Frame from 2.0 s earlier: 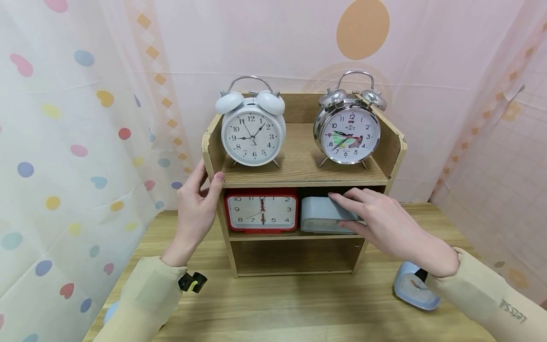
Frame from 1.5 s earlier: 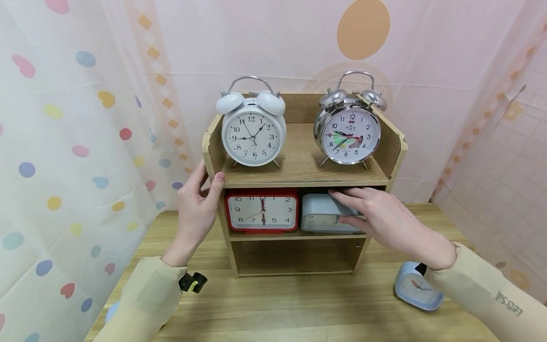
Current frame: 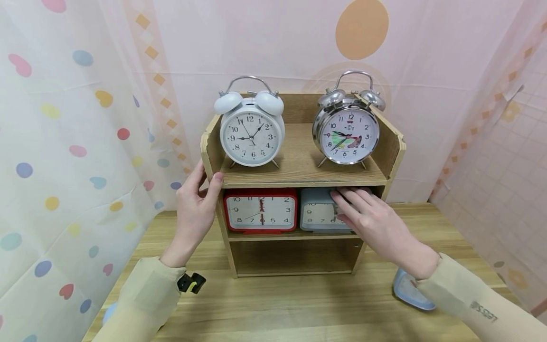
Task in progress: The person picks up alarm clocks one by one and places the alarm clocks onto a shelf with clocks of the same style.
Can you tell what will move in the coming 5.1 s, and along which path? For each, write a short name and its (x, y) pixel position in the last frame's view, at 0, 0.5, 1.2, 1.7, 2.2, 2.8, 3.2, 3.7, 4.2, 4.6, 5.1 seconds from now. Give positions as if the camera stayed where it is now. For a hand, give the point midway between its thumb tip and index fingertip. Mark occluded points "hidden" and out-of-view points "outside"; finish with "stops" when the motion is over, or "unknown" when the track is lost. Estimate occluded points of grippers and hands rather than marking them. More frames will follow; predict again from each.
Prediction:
right hand: (322, 204) (321, 201) (321, 200) (321, 199) (321, 200) (319, 205) (324, 214) (335, 228) (345, 234) (356, 239) (372, 243)

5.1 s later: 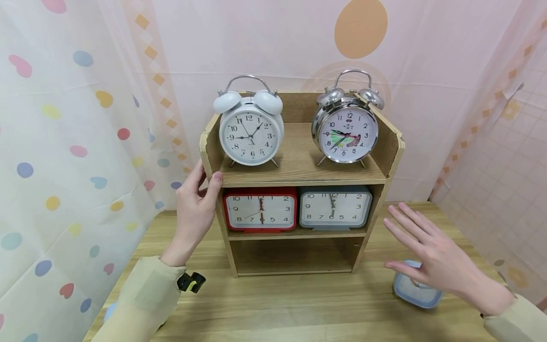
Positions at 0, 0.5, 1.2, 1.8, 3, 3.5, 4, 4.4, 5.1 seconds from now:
small light blue square alarm clock: (417, 285) (417, 285) (417, 285) (417, 285) (417, 284) (416, 284) (411, 285) (402, 284) (383, 284)
right hand: (371, 242) (383, 247) (391, 261) (395, 268) (397, 270) (396, 272) (391, 271) (383, 270) (365, 274)

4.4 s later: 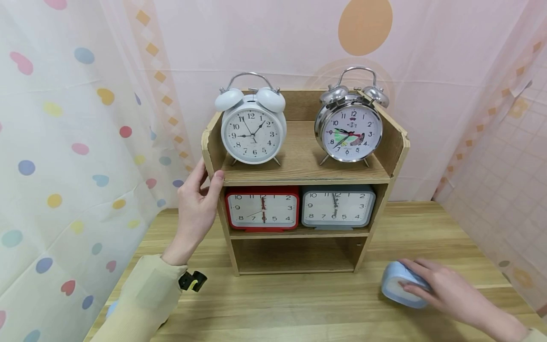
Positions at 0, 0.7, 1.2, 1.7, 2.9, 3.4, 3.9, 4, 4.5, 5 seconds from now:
small light blue square alarm clock: (406, 285) (387, 285) (372, 282) (360, 284) (322, 280) (309, 277) (300, 278) (297, 279) (288, 275) (274, 268)
right hand: (386, 271) (367, 274) (354, 272) (339, 274) (304, 274) (293, 273) (282, 274) (280, 275) (269, 272) (255, 265)

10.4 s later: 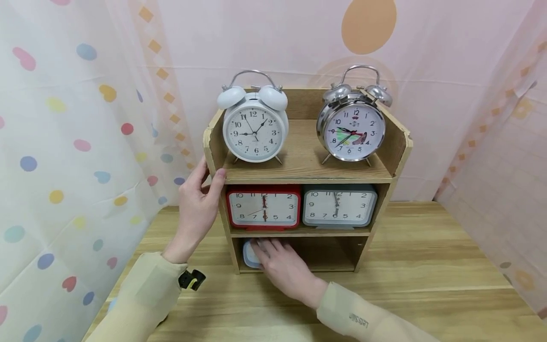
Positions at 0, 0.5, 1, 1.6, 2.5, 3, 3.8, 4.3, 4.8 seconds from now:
left hand: (209, 158) (210, 160) (199, 165) (190, 178) (167, 203) (150, 222) (150, 260) (142, 280) (140, 290)
right hand: (243, 252) (243, 263) (261, 247) (307, 209) (364, 176) (392, 159) (390, 151) (380, 150) (379, 154)

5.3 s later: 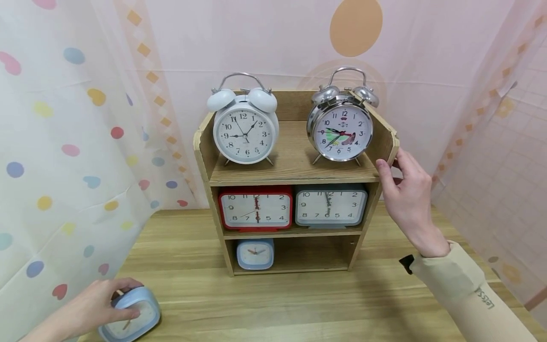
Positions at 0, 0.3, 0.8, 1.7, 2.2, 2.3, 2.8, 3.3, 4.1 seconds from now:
small light blue square alarm clock: (131, 315) (138, 311) (162, 296) (205, 289) (228, 288) (231, 288) (254, 287) (271, 280) (294, 279)
left hand: (134, 298) (139, 292) (162, 282) (204, 279) (227, 278) (231, 278) (253, 277) (269, 273) (292, 272)

